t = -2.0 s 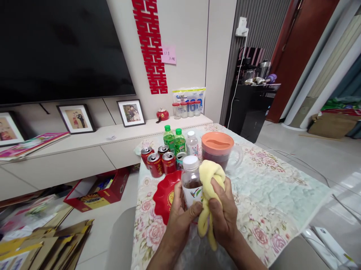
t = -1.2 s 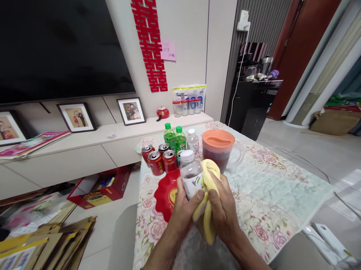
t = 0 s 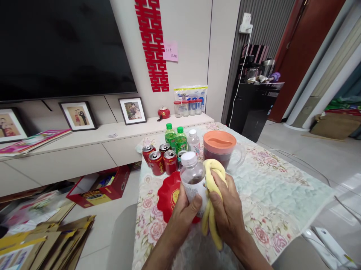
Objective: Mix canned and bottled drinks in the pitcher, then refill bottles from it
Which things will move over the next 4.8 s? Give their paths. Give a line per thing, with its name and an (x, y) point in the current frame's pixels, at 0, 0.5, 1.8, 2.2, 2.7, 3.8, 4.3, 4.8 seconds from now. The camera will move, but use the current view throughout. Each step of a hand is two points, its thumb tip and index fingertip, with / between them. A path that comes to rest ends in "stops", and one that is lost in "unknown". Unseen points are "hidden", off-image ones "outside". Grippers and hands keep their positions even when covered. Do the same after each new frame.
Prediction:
tea bottle with white leaf-print label: (193, 184) (204, 197) (196, 190) (192, 187) (207, 202) (177, 172) (177, 169) (180, 175)
yellow cloth: (213, 195) (236, 196) (214, 210) (208, 193) (229, 216) (197, 225) (194, 233) (201, 213)
left hand: (198, 192)/(193, 173) (215, 213)/(201, 182) (208, 201)/(192, 178) (204, 200)/(189, 178) (219, 231)/(214, 190) (190, 179)/(179, 162) (192, 174)/(175, 161) (195, 181)/(178, 171)
right hand: (211, 192)/(209, 170) (240, 204)/(236, 179) (214, 189)/(208, 181) (209, 205)/(200, 195) (226, 189)/(217, 184) (205, 183)/(195, 189) (196, 191)/(187, 190) (199, 195)/(200, 194)

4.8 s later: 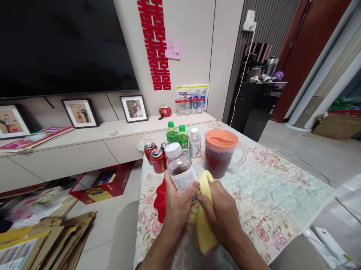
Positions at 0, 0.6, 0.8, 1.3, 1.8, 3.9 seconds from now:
tea bottle with white leaf-print label: (182, 173) (200, 183) (193, 179) (202, 189) (186, 177) hidden
yellow cloth: (203, 210) (220, 197) (213, 192) (221, 199) (204, 211) (222, 214)
left hand: (197, 178)/(179, 169) (207, 195)/(197, 171) (209, 196)/(195, 174) (214, 207)/(199, 180) (200, 188)/(179, 167) unknown
right hand: (201, 192)/(202, 192) (217, 186)/(214, 172) (207, 204)/(205, 180) (220, 183)/(213, 167) (208, 179)/(197, 177) (214, 178)/(205, 185)

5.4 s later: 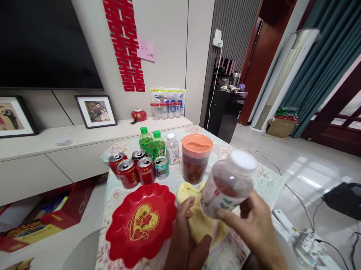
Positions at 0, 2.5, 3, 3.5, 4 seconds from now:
tea bottle with white leaf-print label: (227, 185) (212, 138) stops
yellow cloth: (202, 216) hidden hidden (183, 215) (178, 227)
clear bottle with pale pink label: (173, 149) (173, 149) (172, 151) (163, 132) (172, 200)
white bottle cap: (171, 137) (171, 137) (172, 131) (175, 116) (171, 191)
right hand: (216, 204)/(222, 186) (170, 130)/(168, 125) (166, 140)/(169, 137) (156, 127)/(173, 115) (169, 197)/(161, 184)

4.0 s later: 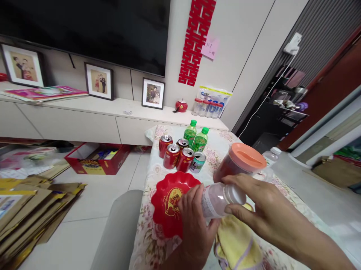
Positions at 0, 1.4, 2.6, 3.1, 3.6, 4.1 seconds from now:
clear bottle with pale pink label: (217, 200) (204, 192) (205, 193) (182, 181) (187, 183) (189, 183)
white bottle cap: (236, 195) (218, 178) hidden (203, 180) stops
clear pitcher with orange lid: (239, 165) (239, 165) (239, 165) (239, 165) (243, 167) (250, 165)
left hand: (214, 206)/(202, 187) (200, 198)/(191, 182) (201, 198)/(191, 182) (190, 186)/(171, 174) (192, 188)/(177, 176) (193, 195)/(181, 164)
right hand: (229, 199)/(221, 183) (214, 183)/(213, 174) (201, 181)/(200, 177) (274, 180)/(275, 178) (269, 171)/(261, 177) (271, 172)/(262, 180)

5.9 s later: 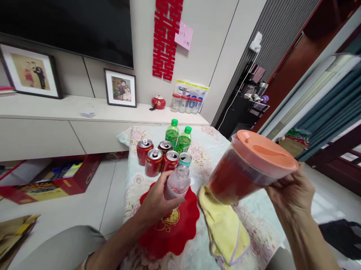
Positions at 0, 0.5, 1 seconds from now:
clear pitcher with orange lid: (249, 170) (241, 164) (233, 160)

